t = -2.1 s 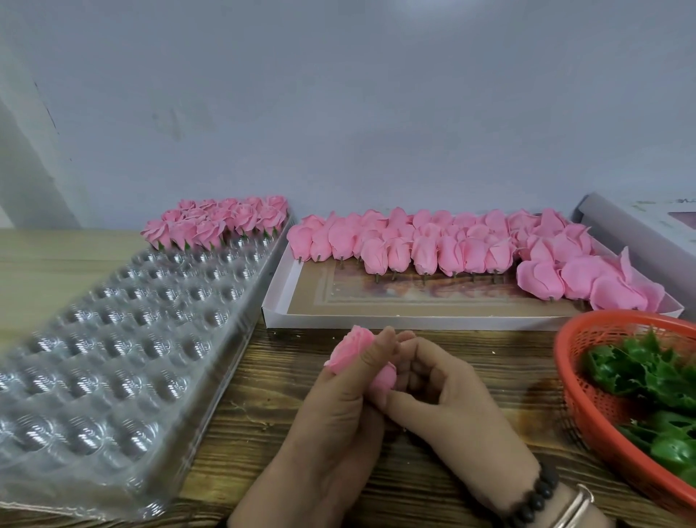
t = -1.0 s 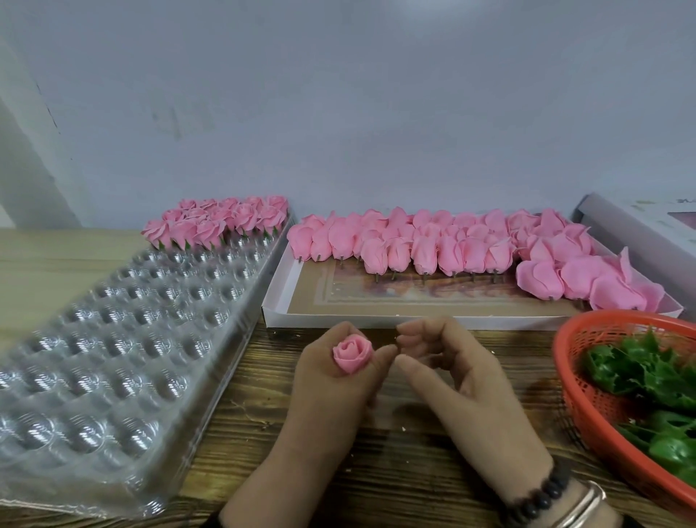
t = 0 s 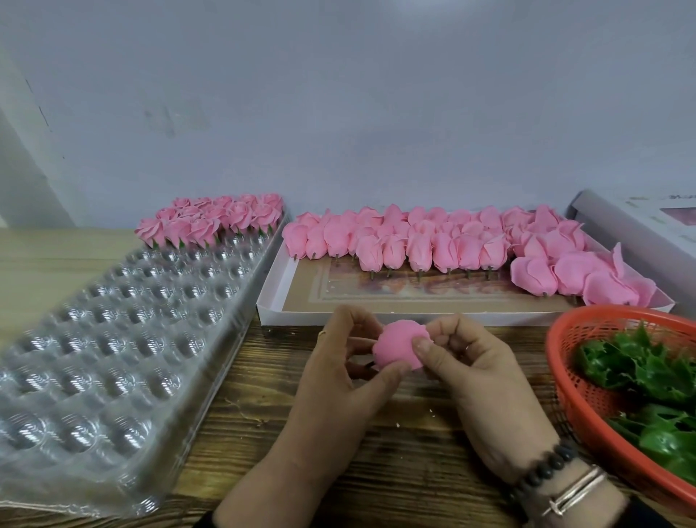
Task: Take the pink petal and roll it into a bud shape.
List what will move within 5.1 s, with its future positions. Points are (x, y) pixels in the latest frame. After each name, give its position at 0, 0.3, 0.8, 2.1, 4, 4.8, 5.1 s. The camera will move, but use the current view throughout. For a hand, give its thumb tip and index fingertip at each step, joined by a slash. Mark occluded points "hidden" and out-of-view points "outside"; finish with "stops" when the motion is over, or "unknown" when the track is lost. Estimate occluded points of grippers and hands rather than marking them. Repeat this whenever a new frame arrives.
pink foam rose bud: (400, 345) (400, 349) (396, 363) (403, 358) hidden (404, 344) (402, 347)
left hand: (422, 376)/(394, 338) (418, 373)/(408, 340) (399, 374)/(405, 359) (651, 416)/(642, 399) unknown
right hand: (412, 347)/(411, 344) (413, 348)/(410, 344) (367, 409)/(364, 316) (413, 345)/(419, 346) unknown

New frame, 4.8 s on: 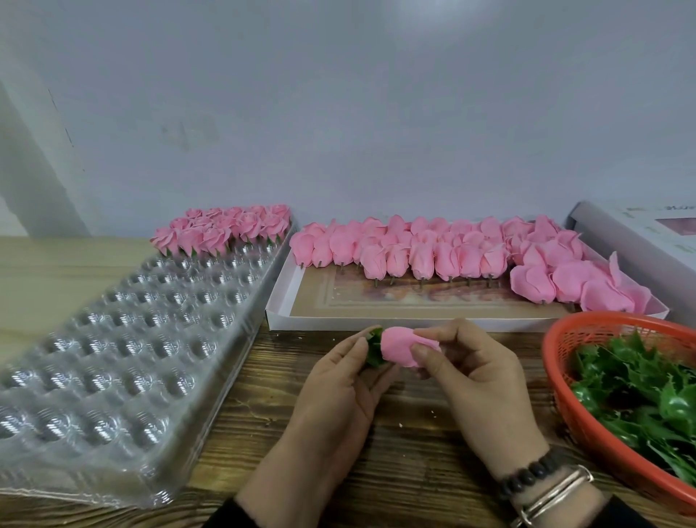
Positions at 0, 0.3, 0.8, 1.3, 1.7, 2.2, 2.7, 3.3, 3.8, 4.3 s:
pink foam rose bud: (407, 346) (404, 350) (410, 348) (414, 352) (392, 376) (328, 343) (350, 349) (354, 346) (359, 349) (390, 376)
green plastic calyx: (373, 347) (375, 349) (383, 349) (393, 351) (380, 357) (361, 365) (383, 370) (383, 371) hidden hidden
left hand: (364, 338)/(388, 328) (367, 333)/(395, 327) (376, 334)/(413, 325) (411, 383)/(422, 334) (401, 384)/(402, 372) (374, 324)/(386, 324) (393, 320)/(415, 331) (407, 331)/(413, 352) (405, 349)/(386, 371) (409, 390)/(381, 283)
right hand: (408, 351)/(412, 342) (405, 354)/(405, 346) (409, 351)/(410, 346) (411, 350)/(411, 349) (386, 371)/(377, 376) (388, 362)/(396, 323) (363, 385)/(376, 364) (366, 385)/(374, 371) (392, 363)/(389, 339) (373, 398)/(366, 365)

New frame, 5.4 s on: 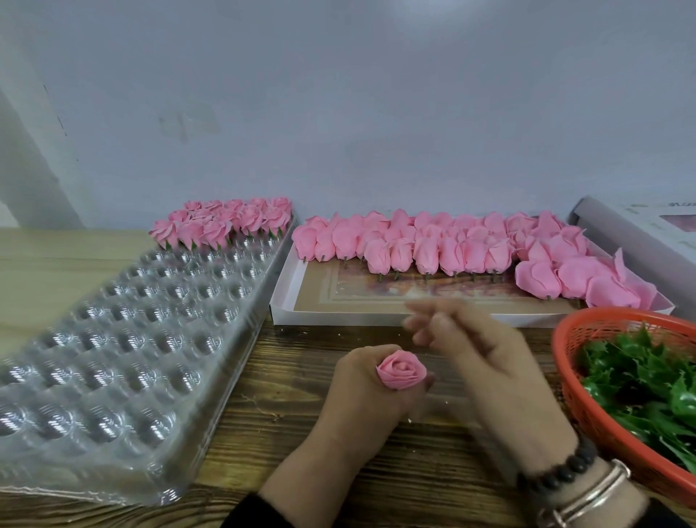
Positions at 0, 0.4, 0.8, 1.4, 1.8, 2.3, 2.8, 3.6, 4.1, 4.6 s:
pink foam rose bud: (400, 370) (391, 377) (400, 364) (394, 363) (384, 375) (393, 360) (390, 358) (387, 356) (401, 358) (399, 358)
left hand: (437, 380)/(433, 387) (421, 371)/(439, 371) (421, 374)/(438, 373) (432, 362)/(431, 372) (413, 362)/(433, 369) (422, 358)/(432, 364) (414, 360)/(435, 375) (422, 358)/(433, 368) (433, 365)/(439, 358) (437, 350)/(438, 350)
right hand: (426, 321)/(398, 314) (369, 314)/(345, 335) (349, 360)/(345, 350) (362, 392)/(355, 328) (379, 336)/(348, 338) (349, 371)/(345, 324) (371, 335)/(339, 335) (378, 341)/(358, 308) (354, 368)/(347, 322) (360, 387)/(364, 293)

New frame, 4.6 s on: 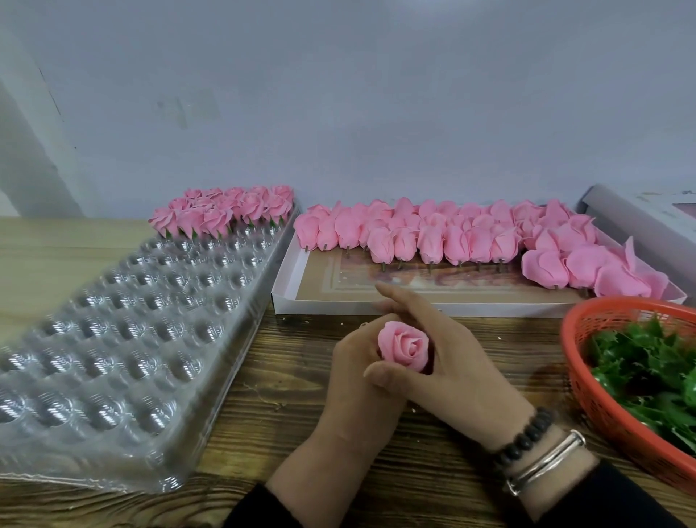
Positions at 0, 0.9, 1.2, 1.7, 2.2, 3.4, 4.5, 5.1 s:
pink foam rose bud: (403, 346) (401, 352) (387, 352) (390, 348) (393, 343) hidden (374, 339) (386, 340)
left hand: (443, 338)/(444, 338) (440, 360)/(450, 360) (424, 338)/(436, 351) (430, 392)/(433, 402) (429, 342)/(441, 340) (434, 359)/(448, 346) (402, 346)/(415, 329) (404, 359)/(405, 306)
right hand: (365, 375)/(368, 280) (362, 387)/(352, 306) (378, 318)/(355, 297) (360, 347)/(333, 353) (358, 367)/(359, 296) (369, 330)/(343, 334) (364, 358)/(352, 312) (379, 357)/(365, 330)

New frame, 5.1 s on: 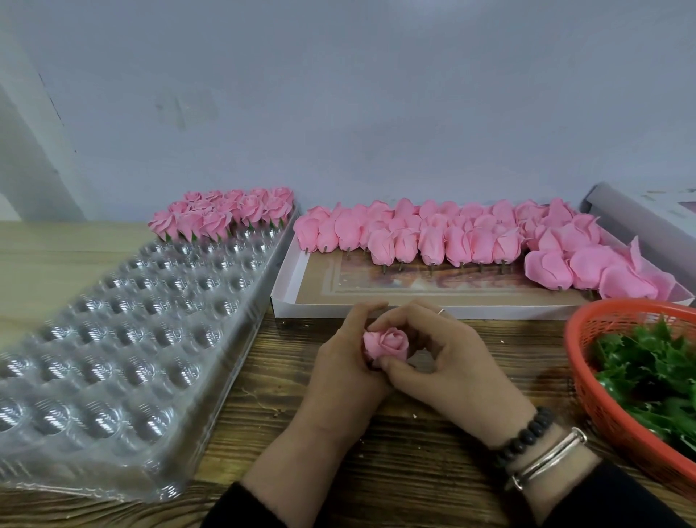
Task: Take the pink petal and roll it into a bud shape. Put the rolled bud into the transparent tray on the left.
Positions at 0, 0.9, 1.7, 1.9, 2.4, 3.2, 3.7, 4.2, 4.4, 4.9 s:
pink foam rose bud: (386, 345) (407, 335) (244, 194) (219, 186) (240, 199) (248, 213) (248, 214) (244, 221) stops
green plastic calyx: hidden (387, 349) (252, 226) (228, 204) hidden hidden hidden hidden hidden hidden
left hand: (405, 364)/(405, 310) (414, 354)/(419, 326) (247, 199)/(231, 186) (226, 190)/(210, 175) (245, 202)/(227, 182) (247, 232)/(240, 225) (252, 228)/(237, 207) (301, 233)/(296, 227) (342, 243)/(338, 242) (386, 246)/(365, 238)
right hand: (379, 363)/(365, 336) (402, 343)/(392, 326) (393, 336)/(385, 329) (388, 340)/(382, 334) (385, 346)/(377, 325) (384, 346)/(380, 325) (387, 341)/(383, 338) (393, 342)/(384, 338) (392, 338)/(383, 333) (389, 338)/(386, 333)

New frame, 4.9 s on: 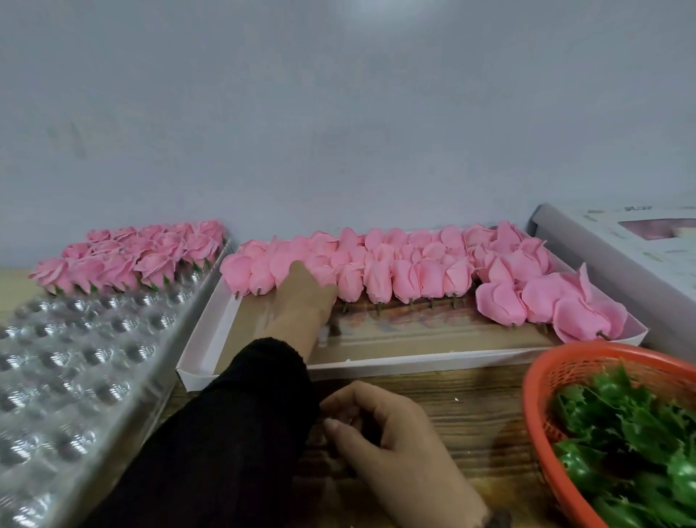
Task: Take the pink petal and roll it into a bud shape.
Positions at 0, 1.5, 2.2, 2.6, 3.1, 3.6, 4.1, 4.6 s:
pink foam rose bud: (321, 275) (302, 439) (287, 442) (288, 445) (318, 450) (338, 428) outside (300, 527)
left hand: (328, 285)/(306, 275) (343, 443)/(367, 401) (339, 415)/(363, 401) (353, 415)/(364, 406) (362, 454)/(317, 343) (393, 480)/(325, 339) (346, 450)/(325, 332) (242, 408)/(303, 325)
right hand: (321, 419)/(313, 419) (312, 474)/(294, 431) (291, 470)/(292, 474) (297, 454)/(289, 485) (308, 482)/(282, 431) (352, 408)/(359, 410) (303, 478)/(297, 468) (285, 497)/(291, 496)

